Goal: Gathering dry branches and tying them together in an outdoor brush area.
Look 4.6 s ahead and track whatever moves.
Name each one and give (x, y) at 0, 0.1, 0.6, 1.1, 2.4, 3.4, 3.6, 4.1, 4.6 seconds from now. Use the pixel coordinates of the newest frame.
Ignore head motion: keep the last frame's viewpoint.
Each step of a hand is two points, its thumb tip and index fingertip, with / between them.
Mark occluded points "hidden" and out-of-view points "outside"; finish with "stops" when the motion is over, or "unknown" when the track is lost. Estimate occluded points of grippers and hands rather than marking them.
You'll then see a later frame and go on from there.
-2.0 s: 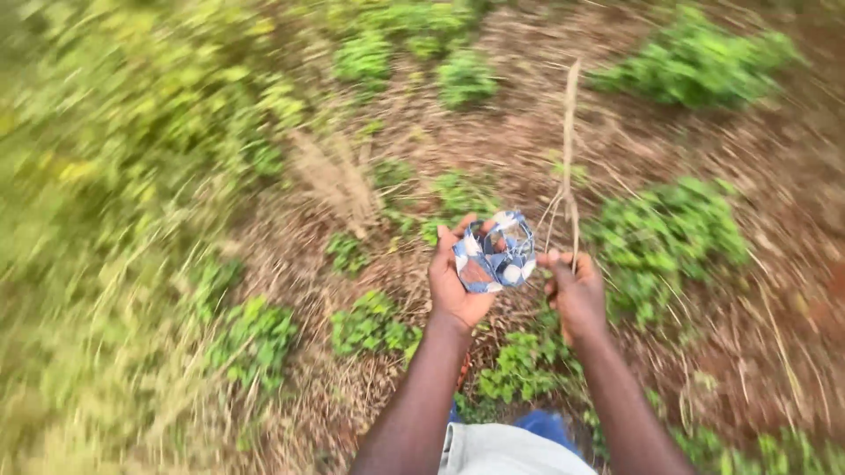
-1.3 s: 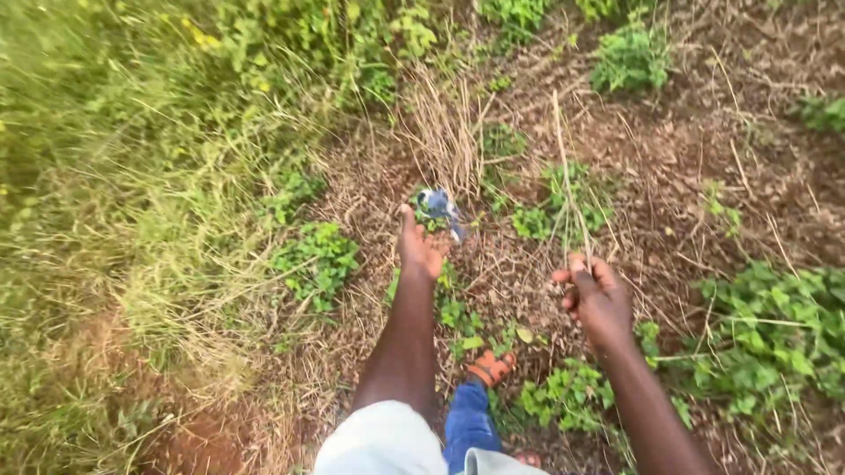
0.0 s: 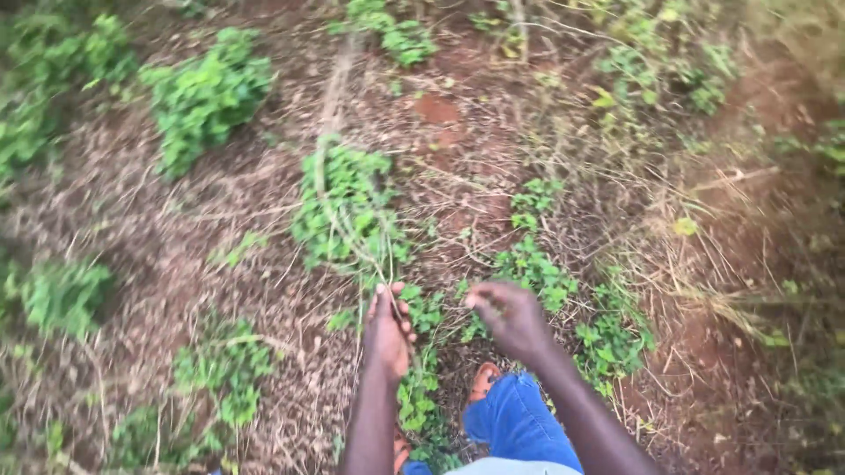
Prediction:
thin dry branch with twigs: (323, 185) (333, 146) (470, 110) (497, 53) outside outside outside outside outside
thicker forked dry branch: (519, 24) (519, 24) (519, 24) (519, 24) (519, 24) (519, 24) (519, 24) outside outside
left hand: (381, 291)/(402, 289) (417, 263)/(431, 259) (493, 218)/(491, 214) (536, 160)/(533, 160) outside outside/(506, 2) (491, 21)/(490, 29) (469, 26)/(470, 34) outside
right hand: (470, 303)/(469, 293) (469, 311)/(466, 299) (534, 241)/(529, 243) (574, 193)/(565, 198) (554, 25)/(552, 31) outside (560, 16)/(554, 25) (523, 22)/(523, 31) outside

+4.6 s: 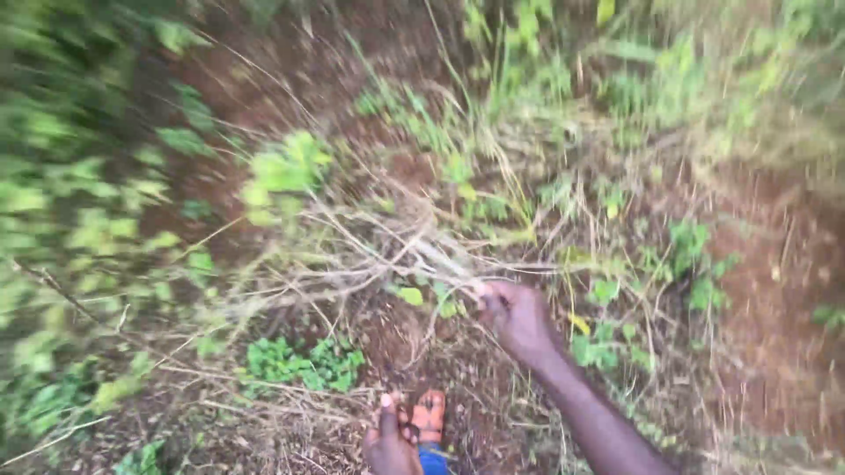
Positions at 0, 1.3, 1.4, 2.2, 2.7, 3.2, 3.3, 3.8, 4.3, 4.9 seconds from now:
thin dry branch with twigs: (185, 369) (7, 357) (11, 314) outside outside outside outside outside outside (9, 178)
thicker forked dry branch: (403, 264) (413, 241) (424, 228) (367, 262) (359, 267) (371, 252) (374, 250) (381, 254) (360, 264) (332, 311)
left hand: (384, 398)/(399, 395) (237, 352)/(247, 317) (249, 343)/(255, 308) (155, 310)/(186, 294) (192, 350)/(226, 340) (220, 348)/(265, 337) (224, 351)/(269, 339) (251, 362)/(301, 349) (162, 327)/(210, 337) (238, 266)/(264, 284)
right hand: (491, 293)/(480, 292) (459, 368)/(450, 396) (465, 372)/(455, 402) (442, 414)/(418, 453) (449, 394)/(438, 453) (445, 383)/(438, 437) (445, 383)/(437, 434) (439, 379)/(434, 429) (463, 372)/(463, 414) (452, 398)/(469, 403)

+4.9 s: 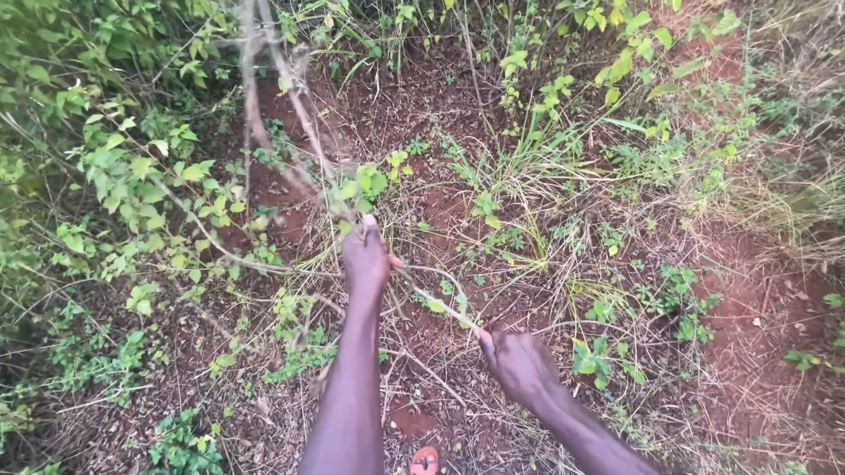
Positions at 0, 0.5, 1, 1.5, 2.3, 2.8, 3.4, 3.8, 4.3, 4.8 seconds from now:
thin dry branch with twigs: (271, 152) (224, 305) (253, 360) (239, 269) (337, 192) (342, 185) (535, 210) (632, 245) (354, 189) (294, 265)
thicker forked dry branch: (403, 277) (441, 260) (453, 233) (460, 218) (430, 248) (436, 259) (453, 288) (460, 293) (459, 288) (523, 226)
left hand: (370, 223)/(383, 237) (351, 255)/(373, 261) (394, 272)/(417, 280) (359, 262)/(371, 248) (410, 252)/(431, 254) (412, 260)/(432, 263) (459, 273)/(469, 279) (510, 316)/(519, 320) (453, 280)/(472, 283) (396, 280)/(415, 286)
right hand: (489, 337)/(499, 348) (500, 333)/(496, 357) (488, 305)/(483, 330) (501, 301)/(496, 330) (475, 337)/(483, 355) (468, 352)/(467, 372) (471, 353)/(457, 368) (476, 354)/(473, 362) (498, 325)/(489, 328) (548, 309)/(528, 308)

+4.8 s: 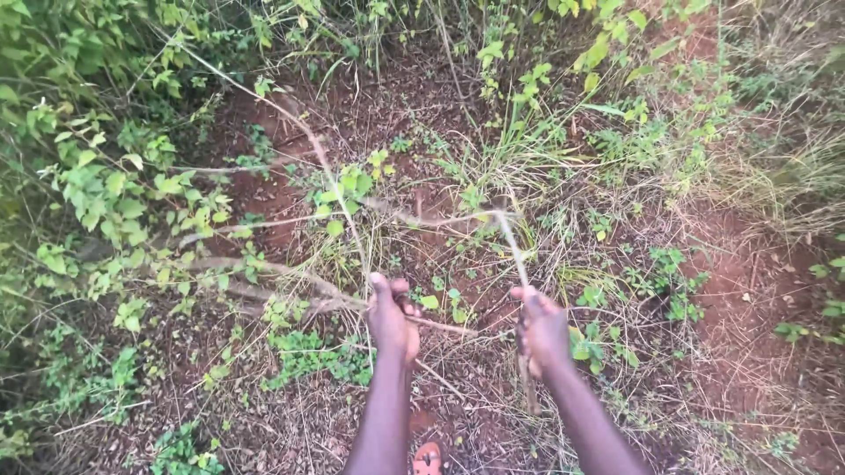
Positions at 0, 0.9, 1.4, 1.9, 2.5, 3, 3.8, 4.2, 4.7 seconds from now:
thin dry branch with twigs: (271, 270) (313, 306) (244, 302) (504, 293) (268, 325) (259, 335) (234, 287) (257, 324) (271, 326)
thicker forked dry branch: (499, 215) (430, 267) (413, 280) (400, 336) (427, 269) (415, 268) (396, 296) (413, 303) (443, 315)
left hand: (376, 279)/(396, 283) (375, 265)/(393, 262) (334, 270)/(347, 263) (407, 292)/(409, 305) (348, 273)/(363, 266) (344, 278)/(353, 272) (338, 271)/(349, 264) (350, 282)/(354, 283) (378, 293)/(381, 298)
right hand: (529, 297)/(509, 297) (481, 359)/(477, 383) (478, 351)/(482, 378) (460, 357)/(475, 367) (496, 337)/(494, 355) (484, 334)/(483, 358) (454, 380)/(466, 400) (478, 364)/(486, 379) (501, 333)/(501, 332)

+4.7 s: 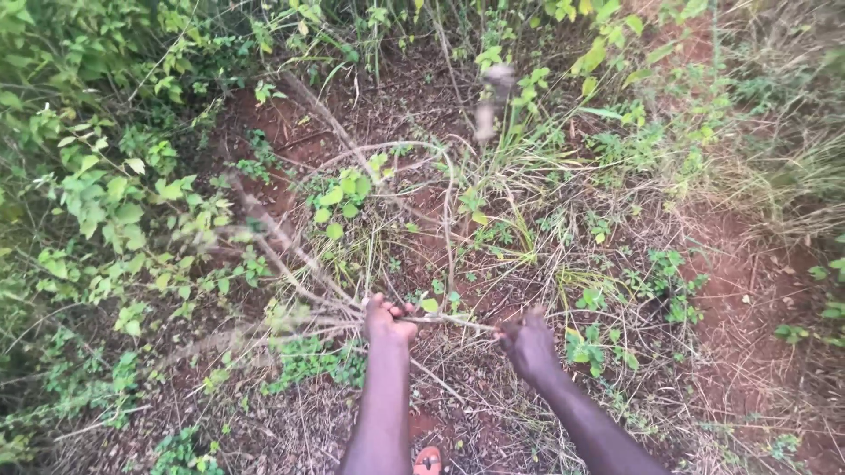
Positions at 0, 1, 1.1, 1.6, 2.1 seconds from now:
thin dry branch with twigs: (271, 327) (307, 232) (411, 229) (371, 204) (265, 361)
thicker forked dry branch: (442, 317) (389, 300) (399, 323) (401, 312) (406, 262)
left hand: (378, 295)/(381, 300) (343, 259)/(349, 259) (378, 267)/(388, 275) (381, 272)/(392, 265) (337, 291)/(345, 271)
right hand: (501, 335)/(501, 334) (462, 342)/(470, 362) (453, 344)/(465, 360) (456, 378)/(452, 396) (468, 334)/(459, 356)

